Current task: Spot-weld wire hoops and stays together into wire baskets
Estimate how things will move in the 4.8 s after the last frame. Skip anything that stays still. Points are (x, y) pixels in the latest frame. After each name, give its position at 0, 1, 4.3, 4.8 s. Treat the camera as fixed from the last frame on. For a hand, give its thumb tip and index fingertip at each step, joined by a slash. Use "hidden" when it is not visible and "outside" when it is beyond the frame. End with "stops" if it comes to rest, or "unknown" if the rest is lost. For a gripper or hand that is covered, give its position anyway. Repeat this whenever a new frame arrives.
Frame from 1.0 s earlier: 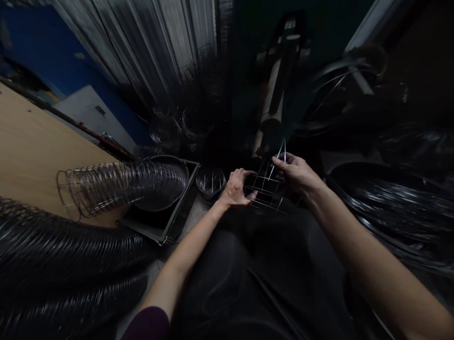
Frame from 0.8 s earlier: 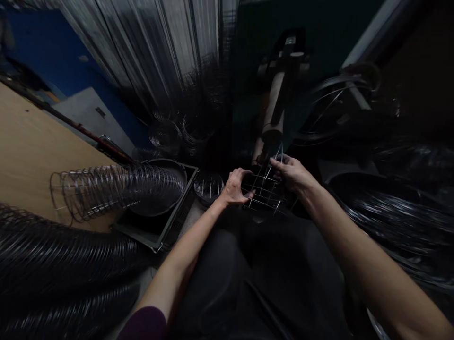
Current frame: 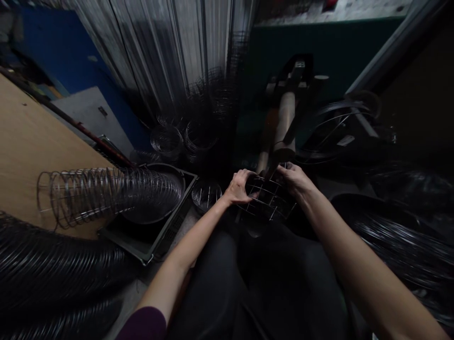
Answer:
wire basket frame: (265, 196) (259, 197) (266, 307) (288, 257)
left hand: (257, 193)/(256, 177) (245, 191)/(246, 177) (266, 236)/(251, 240) (293, 238)/(275, 240)
right hand: (268, 161)/(278, 166) (272, 163)/(280, 166) (298, 266)/(288, 258) (314, 260)/(298, 252)

